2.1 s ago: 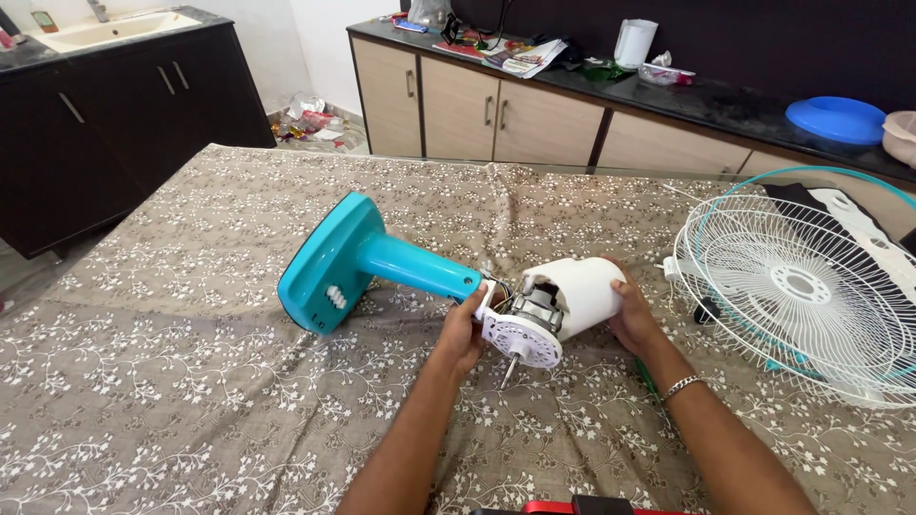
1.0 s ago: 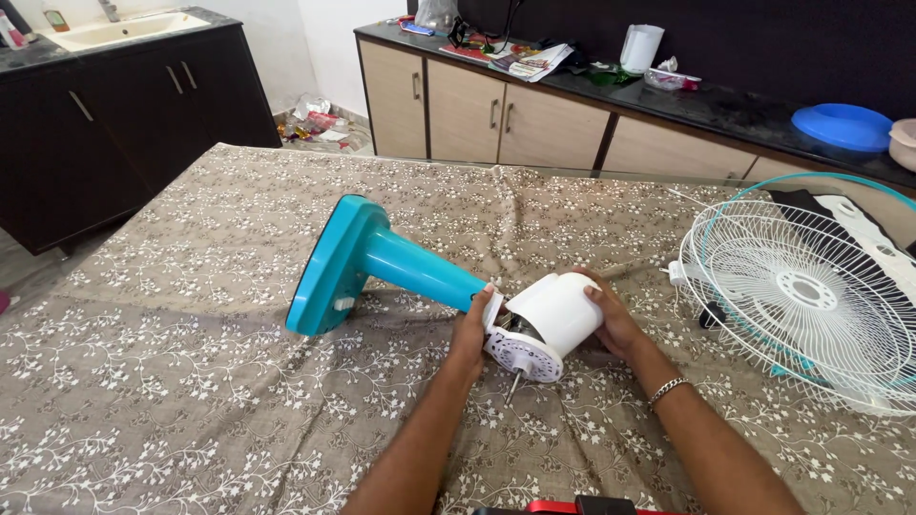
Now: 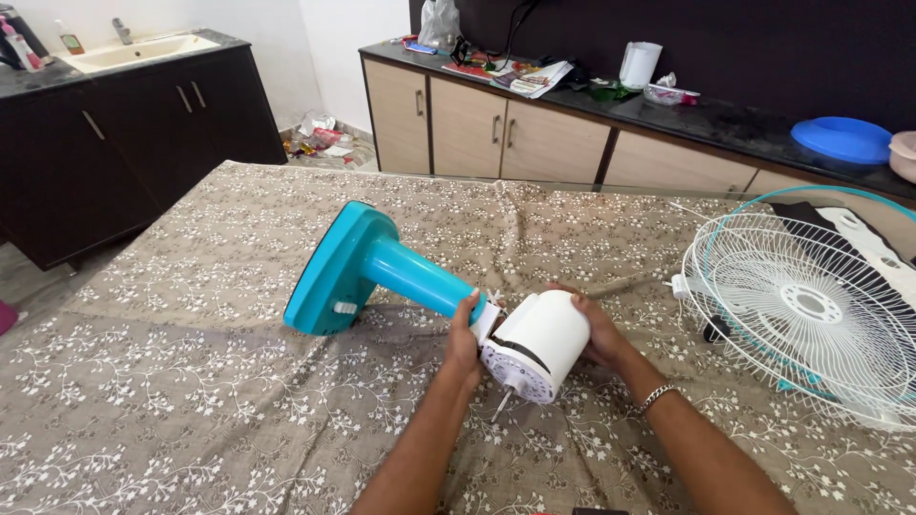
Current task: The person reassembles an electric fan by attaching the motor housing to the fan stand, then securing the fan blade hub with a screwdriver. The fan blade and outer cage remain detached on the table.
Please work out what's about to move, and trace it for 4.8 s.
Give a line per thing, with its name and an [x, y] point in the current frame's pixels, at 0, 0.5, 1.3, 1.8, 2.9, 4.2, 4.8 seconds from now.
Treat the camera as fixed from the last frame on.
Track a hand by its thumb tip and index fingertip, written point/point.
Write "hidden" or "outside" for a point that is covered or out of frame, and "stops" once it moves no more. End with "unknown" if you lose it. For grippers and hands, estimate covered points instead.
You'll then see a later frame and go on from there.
teal fan stand with motor: [392, 266] [404, 264] [404, 264] [406, 283] [404, 307] [396, 299] [383, 339]
white plastic motor housing: [544, 335] [538, 346] [532, 349] [548, 338] [558, 345] stops
left hand: [476, 291]/[503, 302] [482, 297]/[507, 304] [477, 296]/[500, 309] [471, 292]/[506, 307] [506, 326]/[500, 334] [496, 323]/[521, 292] [483, 371]/[504, 312]
right hand: [574, 291]/[548, 287] [565, 300]/[540, 292] [565, 325]/[551, 288] [548, 395]/[561, 335] [564, 363]/[583, 299] [568, 357]/[585, 299] [555, 356]/[594, 310]

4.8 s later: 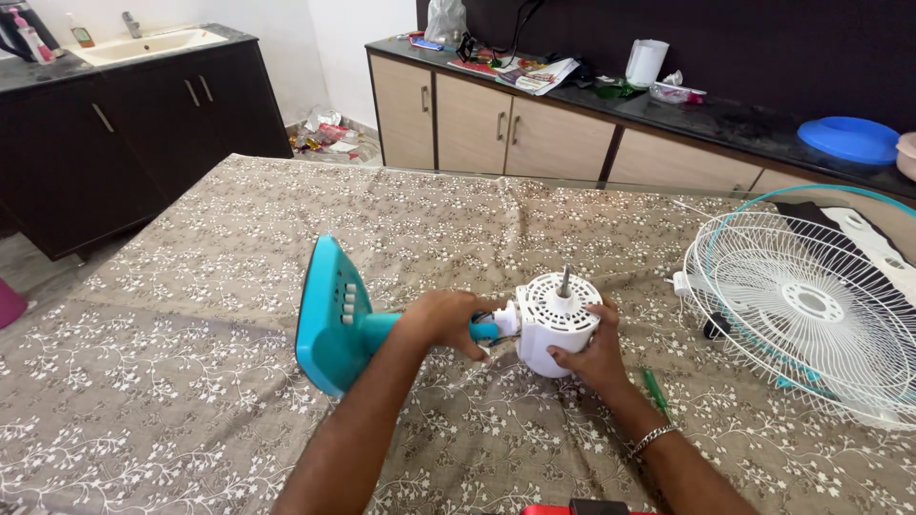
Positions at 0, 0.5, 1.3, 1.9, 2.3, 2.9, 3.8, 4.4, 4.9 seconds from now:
left hand: [479, 365]/[501, 306] [510, 348]/[512, 288] [535, 341]/[523, 284] [572, 354]/[549, 271] [564, 347]/[547, 270] [545, 343]/[529, 268] [553, 341]/[554, 265] [538, 347]/[542, 256] [510, 329]/[515, 275]
right hand: [551, 351]/[591, 306] [549, 345]/[597, 292] [542, 356]/[593, 298] [545, 368]/[590, 300] [536, 359]/[592, 298] [523, 361]/[568, 297] stops

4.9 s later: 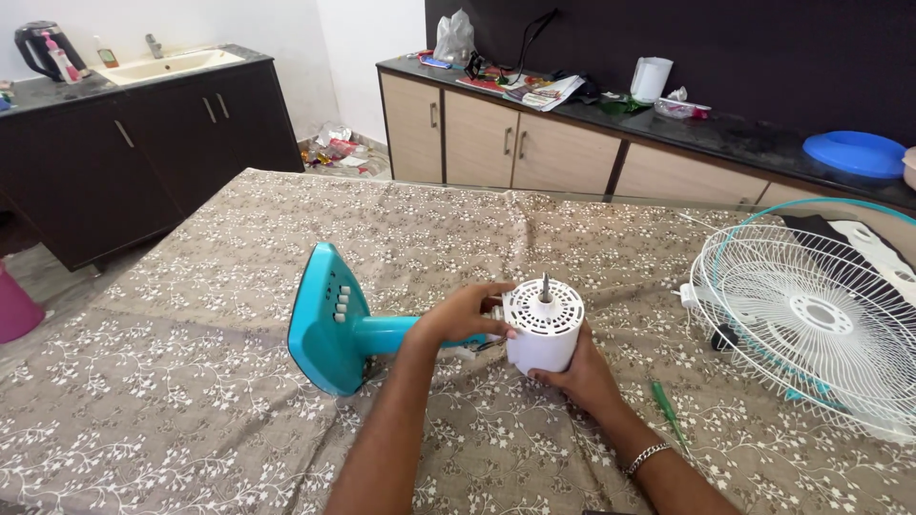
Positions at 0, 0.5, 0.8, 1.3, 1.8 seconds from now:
left hand: [514, 340]/[518, 286] [514, 337]/[516, 285] [514, 333]/[517, 287] [514, 335]/[513, 289] [543, 360]/[527, 268]

